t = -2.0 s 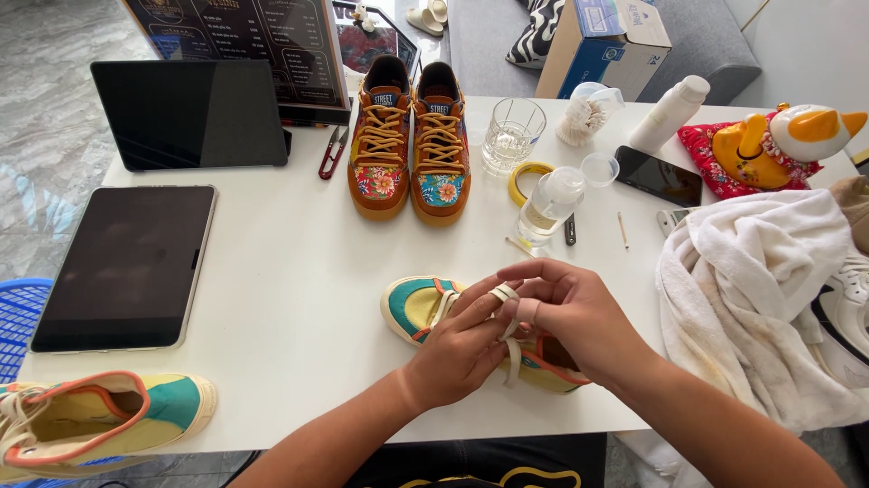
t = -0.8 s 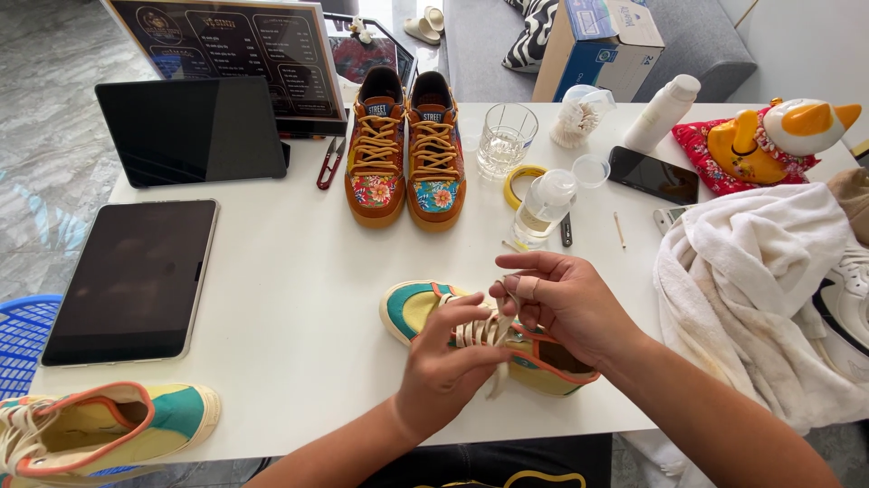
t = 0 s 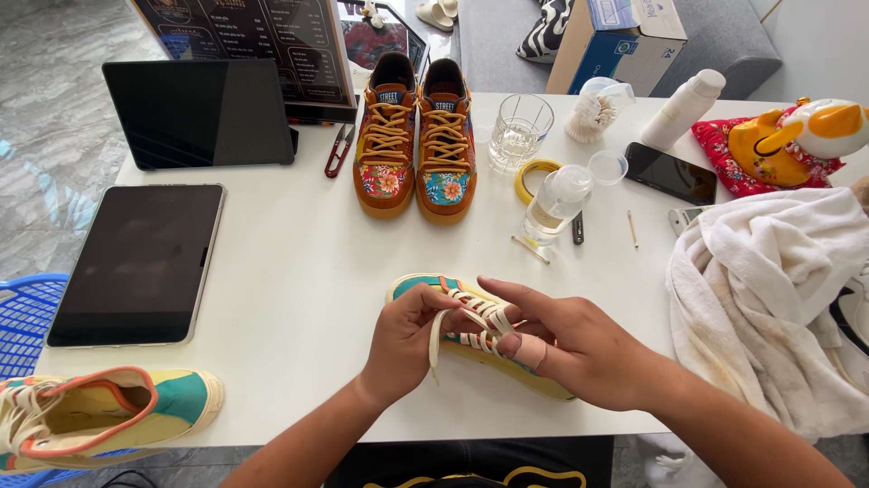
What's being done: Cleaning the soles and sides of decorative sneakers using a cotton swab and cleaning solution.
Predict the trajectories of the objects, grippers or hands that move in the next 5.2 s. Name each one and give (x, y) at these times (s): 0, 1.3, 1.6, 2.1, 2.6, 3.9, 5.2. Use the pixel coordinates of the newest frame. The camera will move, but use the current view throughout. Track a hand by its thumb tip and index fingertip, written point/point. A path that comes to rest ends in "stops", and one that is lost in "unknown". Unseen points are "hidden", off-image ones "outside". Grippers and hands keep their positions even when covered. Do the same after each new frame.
left hand: (454, 313)/(461, 309) (510, 348)/(488, 321) (514, 342)/(495, 312) (515, 342)/(508, 327) (514, 358)/(501, 330) (504, 394)/(507, 365) (507, 352)/(500, 341)
right hand: (505, 342)/(479, 276) (546, 273)/(501, 271) (570, 270)/(508, 269) (553, 312)/(524, 269) (546, 359)/(528, 338) (584, 408)/(560, 386) (540, 339)/(543, 328)

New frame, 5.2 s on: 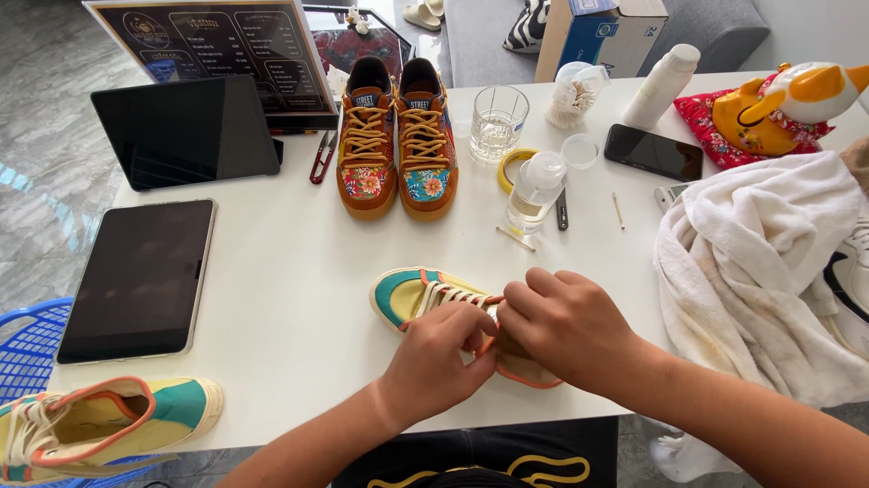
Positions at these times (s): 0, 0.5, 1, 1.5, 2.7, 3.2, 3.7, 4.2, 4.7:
yellow and teal high-top sneaker: (470, 324) (466, 319) (477, 318) (445, 355) (462, 365) (444, 345) (447, 351) (443, 346) (461, 336)
left hand: (487, 344)/(478, 334) (417, 347)/(420, 273) (414, 346)/(396, 243) (370, 400)/(334, 320) (358, 326)/(378, 252) (377, 264)/(383, 215) (410, 272)/(391, 240) (374, 270)/(389, 234) (379, 297)/(395, 225)
right hand: (519, 330)/(520, 318) (492, 323)/(490, 310) (560, 321)/(534, 319) (569, 378)/(555, 371) (512, 267)/(495, 273) (481, 290)/(429, 307) (465, 289)/(439, 279) (467, 292)/(446, 280) (490, 279)/(465, 270)

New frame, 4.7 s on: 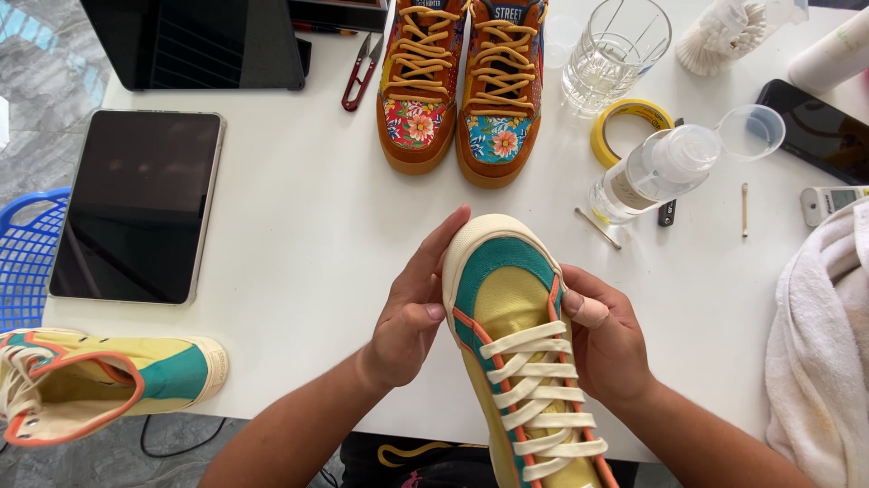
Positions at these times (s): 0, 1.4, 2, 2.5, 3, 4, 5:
yellow and teal high-top sneaker: (523, 359) (484, 361) (488, 362) (499, 360) (481, 347) (459, 352) (472, 354)
wooden cotton swab: (597, 228) (597, 228) (597, 228) (597, 228) (601, 226) (678, 241) hidden
left hand: (438, 317)/(467, 212) (478, 278)/(487, 220) (483, 275)/(493, 223) (488, 285)/(495, 224) (457, 249)/(467, 208) (447, 250)/(462, 206) (451, 243)/(465, 208)
right hand: (572, 294)/(537, 270) (567, 328)/(540, 290) (566, 317)/(539, 290) (581, 325)/(555, 290) (614, 245)/(619, 238) (686, 257)/(692, 259) (650, 187)/(661, 190)

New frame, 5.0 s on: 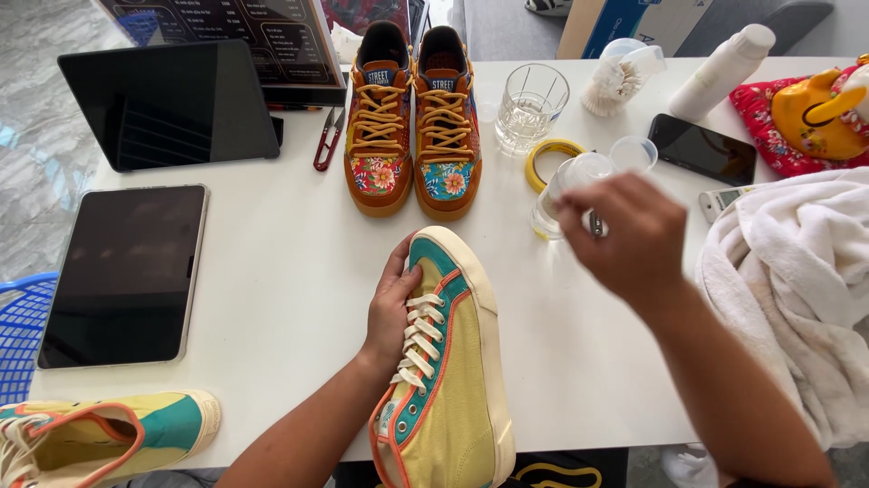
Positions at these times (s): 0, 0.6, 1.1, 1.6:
left hand: (415, 266)/(425, 235) (414, 276)/(432, 242) (422, 277)/(433, 242) (418, 274)/(438, 248)
right hand: (563, 198)/(570, 200) (535, 82)/(531, 73) (629, 116)/(634, 89) (615, 109)/(621, 98)

